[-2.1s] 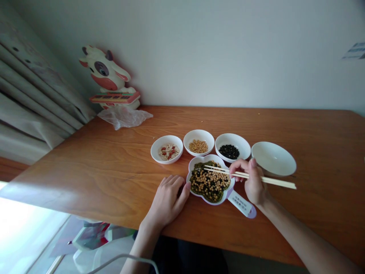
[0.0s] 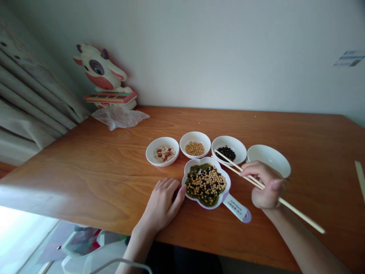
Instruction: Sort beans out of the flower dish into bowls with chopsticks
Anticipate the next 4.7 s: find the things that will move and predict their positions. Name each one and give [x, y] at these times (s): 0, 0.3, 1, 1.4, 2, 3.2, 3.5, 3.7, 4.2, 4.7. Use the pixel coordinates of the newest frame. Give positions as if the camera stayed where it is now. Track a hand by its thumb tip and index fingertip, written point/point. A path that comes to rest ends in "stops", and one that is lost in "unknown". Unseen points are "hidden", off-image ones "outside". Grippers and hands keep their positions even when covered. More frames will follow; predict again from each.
pair of light wooden chopsticks: [264, 189] [240, 184] [240, 184] [242, 184] [241, 185] [241, 182] [240, 182] [240, 182] [261, 189] [254, 185]
right hand: [277, 181]/[240, 179] [235, 170]/[222, 183] [231, 169]/[221, 182] [236, 169]/[223, 182] [238, 170]/[224, 185] [238, 167]/[222, 182] [235, 167]/[221, 181] [237, 167]/[222, 182] [276, 190]/[242, 181] [257, 171]/[232, 179]

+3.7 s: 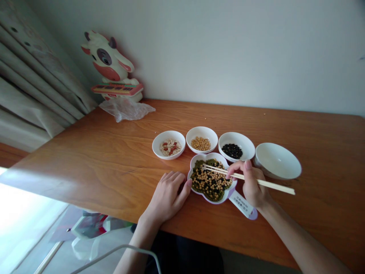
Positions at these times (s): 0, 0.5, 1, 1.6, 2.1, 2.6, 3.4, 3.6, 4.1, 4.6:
pair of light wooden chopsticks: [249, 179] [273, 187] [265, 182] [244, 182] [243, 181] [244, 180] [252, 181] [263, 185] [258, 188] [254, 181]
right hand: [247, 164]/[229, 178] [290, 189]/[251, 178] [269, 169]/[241, 176] [234, 169]/[226, 179] [233, 169]/[225, 178] [236, 167]/[226, 177] [250, 168]/[234, 172] [262, 171]/[241, 177] [253, 176]/[237, 180] [260, 163]/[235, 182]

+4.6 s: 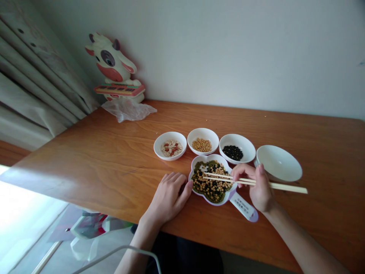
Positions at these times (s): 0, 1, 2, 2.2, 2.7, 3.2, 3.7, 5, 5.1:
pair of light wooden chopsticks: [255, 183] [261, 182] [276, 164] [273, 166] [274, 168] [253, 171] [248, 174] stops
left hand: [192, 182]/[185, 192] [192, 182]/[184, 192] [192, 168]/[186, 178] [193, 172]/[185, 182] stops
right hand: [262, 166]/[237, 184] [272, 164]/[241, 184] [285, 144]/[259, 175] [274, 148]/[253, 176] [274, 148]/[249, 175] [250, 153]/[232, 174] [241, 158]/[228, 176] [250, 156]/[230, 176] [250, 156]/[230, 176]

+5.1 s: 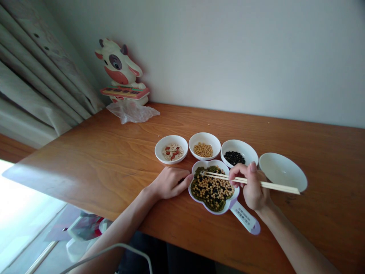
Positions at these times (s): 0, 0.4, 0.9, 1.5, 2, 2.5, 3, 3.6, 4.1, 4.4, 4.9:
pair of light wooden chopsticks: [252, 182] [260, 184] [263, 181] [256, 188] [253, 188] [257, 190] [251, 187] stops
right hand: [252, 165]/[231, 184] [269, 167]/[237, 183] [276, 167]/[239, 173] [259, 171]/[234, 188] [253, 172]/[230, 189] [259, 172]/[234, 190] [251, 172]/[229, 186] [255, 171]/[230, 187] [254, 171]/[230, 187] [257, 171]/[232, 188] [258, 171]/[231, 187]

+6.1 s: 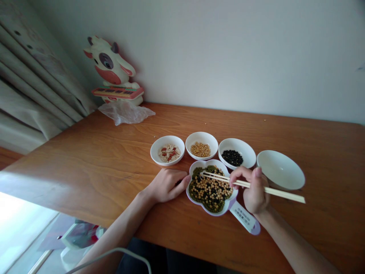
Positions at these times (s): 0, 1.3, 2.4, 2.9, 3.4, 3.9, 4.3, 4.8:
pair of light wooden chopsticks: [253, 186] [280, 189] [249, 185] stops
right hand: [258, 170]/[231, 187] [299, 176]/[249, 181] [248, 168]/[227, 188] [253, 169]/[228, 186] [256, 169]/[229, 187] [249, 170]/[226, 188] stops

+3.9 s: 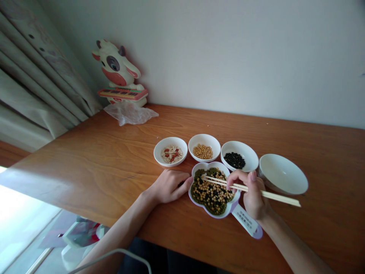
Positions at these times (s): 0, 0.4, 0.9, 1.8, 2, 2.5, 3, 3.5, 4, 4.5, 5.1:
right hand: [252, 173]/[229, 191] [253, 173]/[229, 191] [254, 173]/[230, 191] [258, 177]/[231, 191] [254, 175]/[230, 191] [252, 173]/[230, 190] [264, 176]/[234, 191] [271, 178]/[238, 179] [250, 176]/[227, 190] [247, 174]/[226, 189] [245, 174]/[225, 189]

